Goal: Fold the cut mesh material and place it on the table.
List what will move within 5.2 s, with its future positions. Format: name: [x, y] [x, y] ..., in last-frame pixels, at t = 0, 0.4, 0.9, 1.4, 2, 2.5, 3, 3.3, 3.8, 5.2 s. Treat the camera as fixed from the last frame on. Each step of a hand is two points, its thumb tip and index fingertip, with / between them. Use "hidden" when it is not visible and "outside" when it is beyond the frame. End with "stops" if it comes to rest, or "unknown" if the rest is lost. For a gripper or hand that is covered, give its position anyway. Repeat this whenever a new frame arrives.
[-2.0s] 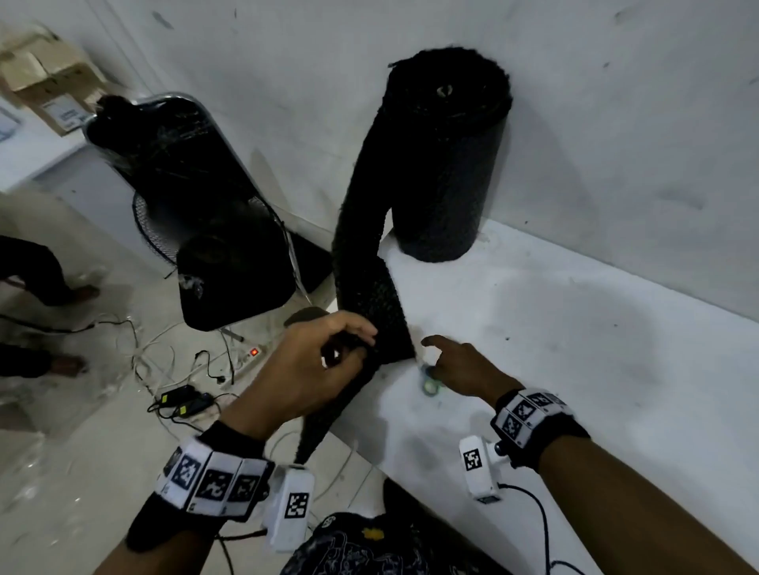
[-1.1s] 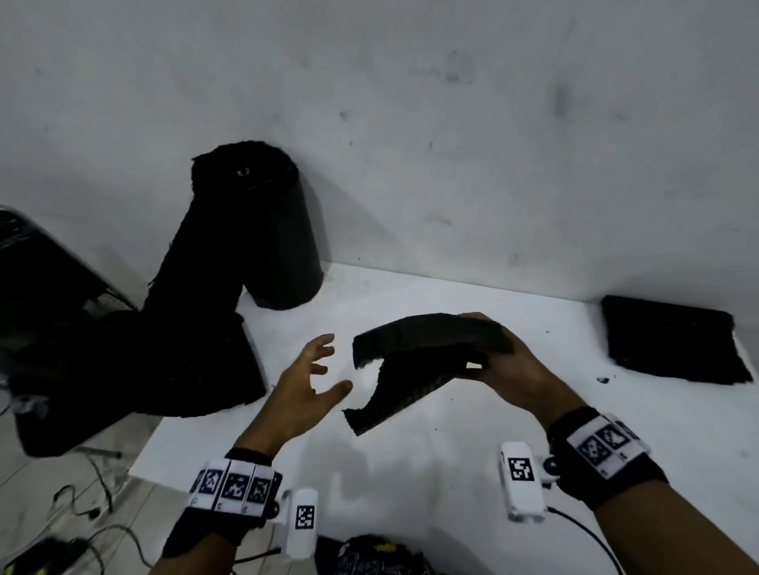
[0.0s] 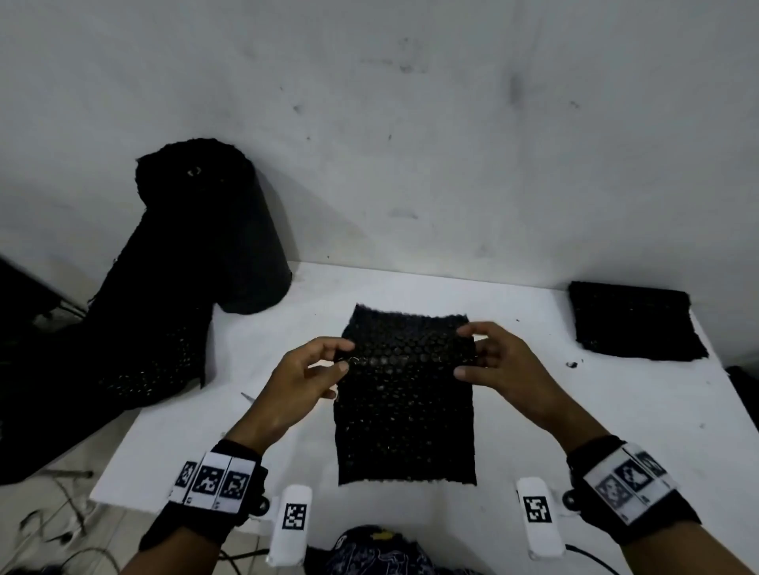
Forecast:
cut piece of black mesh: [407, 397] [405, 363] [389, 357] [425, 362] [620, 358] [653, 315] [652, 311] [642, 313] [632, 316] [627, 314]
left hand: [349, 369]/[352, 346] [357, 341]/[357, 336] [335, 330]/[325, 311] [376, 359]/[389, 302] [581, 352]/[581, 302] [629, 301]/[648, 268] [618, 309]/[608, 273] [636, 318]/[627, 286] [650, 321]/[625, 300] [645, 323]/[621, 292]
right hand: [455, 375]/[459, 334] [453, 334]/[453, 332] [437, 339]/[453, 309] [463, 374]/[471, 317] [672, 368]/[673, 320] [672, 320]/[676, 297] [682, 299]/[699, 270] [661, 312]/[663, 292] [642, 310]/[638, 297] [639, 317]/[637, 294]

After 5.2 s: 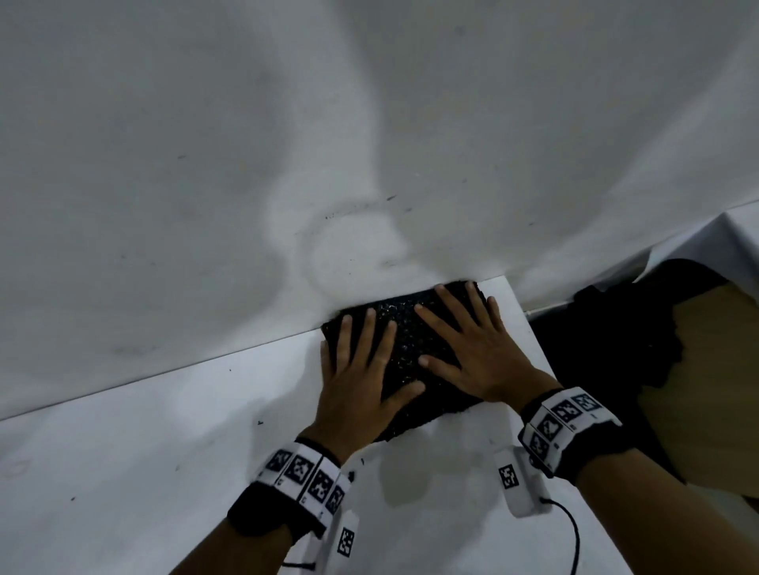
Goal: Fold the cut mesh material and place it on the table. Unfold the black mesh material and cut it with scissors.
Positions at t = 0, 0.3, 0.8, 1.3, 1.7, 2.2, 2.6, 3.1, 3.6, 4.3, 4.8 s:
left hand: [422, 385]/[390, 321] [423, 409]/[388, 324] [422, 413]/[365, 319] [426, 418]/[365, 318] [306, 460]/[273, 389] outside outside outside unknown
right hand: [422, 358]/[421, 305] [422, 359]/[425, 302] [421, 359]/[440, 302] [422, 370]/[442, 297] [363, 440]/[378, 367] outside outside outside unknown

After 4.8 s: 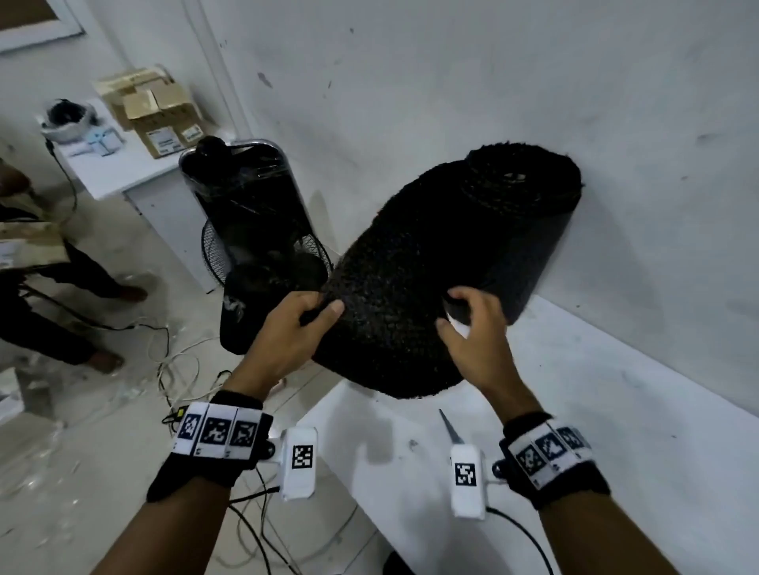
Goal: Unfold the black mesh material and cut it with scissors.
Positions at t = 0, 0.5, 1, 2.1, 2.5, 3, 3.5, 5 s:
black mesh roll with loose end: [445, 261] [433, 277] [425, 292] [444, 275] [438, 285] [442, 270] stops
left hand: [338, 304]/[340, 318] [311, 309]/[313, 317] [306, 309]/[297, 329] [318, 353]/[321, 358] [319, 309]/[312, 289] [364, 340]/[339, 327] [344, 301]/[309, 303] [398, 392]/[403, 377]
right hand: [440, 324]/[452, 296] [450, 376]/[472, 359] [471, 353]/[488, 340] [488, 394]/[479, 392] [490, 375]/[487, 373] [505, 368]/[501, 369] [514, 368]/[509, 370] [465, 460]/[473, 449]

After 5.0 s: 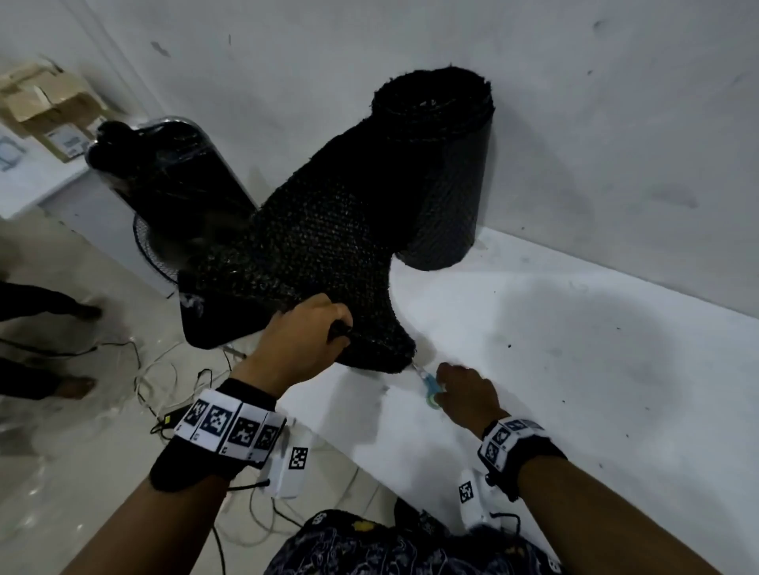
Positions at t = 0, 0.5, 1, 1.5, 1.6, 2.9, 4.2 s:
black mesh roll with loose end: [374, 213] [356, 212] [355, 213] [355, 208] [356, 209] [351, 200] [352, 200]
blue-handled scissors: [431, 383] [424, 378] [406, 384] [398, 373] [397, 372] [385, 338] [379, 319]
left hand: [348, 339]/[351, 325] [318, 326]/[325, 312] [318, 319]/[326, 306] [315, 320]/[324, 305] [319, 324]/[326, 303] [321, 312]/[326, 294] [335, 303]/[342, 283]
right hand: [434, 392]/[440, 381] [432, 399]/[426, 386] [412, 410]/[399, 392] [406, 393]/[393, 387] [404, 391]/[391, 386] [393, 360]/[384, 357] [390, 340]/[378, 341]

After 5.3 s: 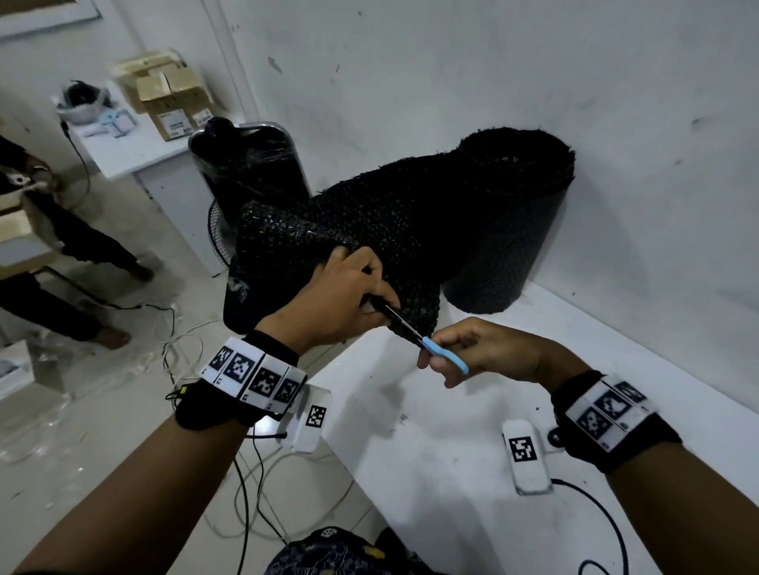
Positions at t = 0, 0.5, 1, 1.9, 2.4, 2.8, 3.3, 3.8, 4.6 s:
blue-handled scissors: [429, 344] [437, 344] [434, 341] [427, 337] [430, 337] [424, 331] [428, 333] [421, 328] [421, 325]
left hand: [389, 322]/[401, 304] [393, 328]/[401, 297] [397, 327]/[403, 312] [394, 326]/[396, 313] [391, 325]/[394, 301] [397, 323]/[394, 306] [377, 318]/[379, 298] [391, 323]/[390, 308] [390, 317]/[388, 305]
right hand: [430, 363]/[418, 364] [439, 364]/[424, 362] [436, 360]/[421, 360] [434, 360]/[419, 359] [435, 359]/[419, 355] [428, 353]/[414, 351] [432, 354]/[419, 356] [427, 349]/[414, 351] [425, 348]/[413, 350]

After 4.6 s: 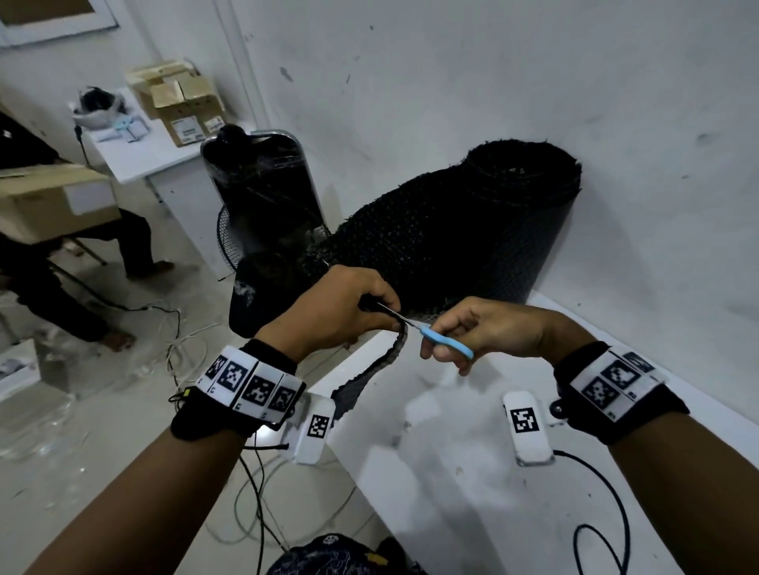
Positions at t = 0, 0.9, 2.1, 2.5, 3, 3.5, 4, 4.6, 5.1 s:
black mesh roll with loose end: [451, 237] [454, 235] [460, 233] [459, 232] [460, 230] [463, 232] [468, 231] [470, 230] [474, 235]
blue-handled scissors: [429, 332] [428, 331] [424, 325] [421, 322] [422, 326] [428, 330] [426, 320] [445, 299] [494, 429]
left hand: [398, 324]/[396, 312] [395, 322]/[395, 310] [394, 318]/[394, 305] [399, 323]/[401, 305] [394, 322]/[388, 304] [389, 320]/[387, 290] [402, 321]/[399, 307] [409, 335]/[411, 330] [379, 351]/[397, 340]
right hand: [432, 355]/[420, 356] [434, 353]/[420, 354] [427, 346]/[415, 346] [424, 342]/[411, 343] [425, 345]/[413, 347] [431, 348]/[416, 349] [429, 339]/[412, 343] [443, 326]/[424, 323] [488, 449]/[504, 435]

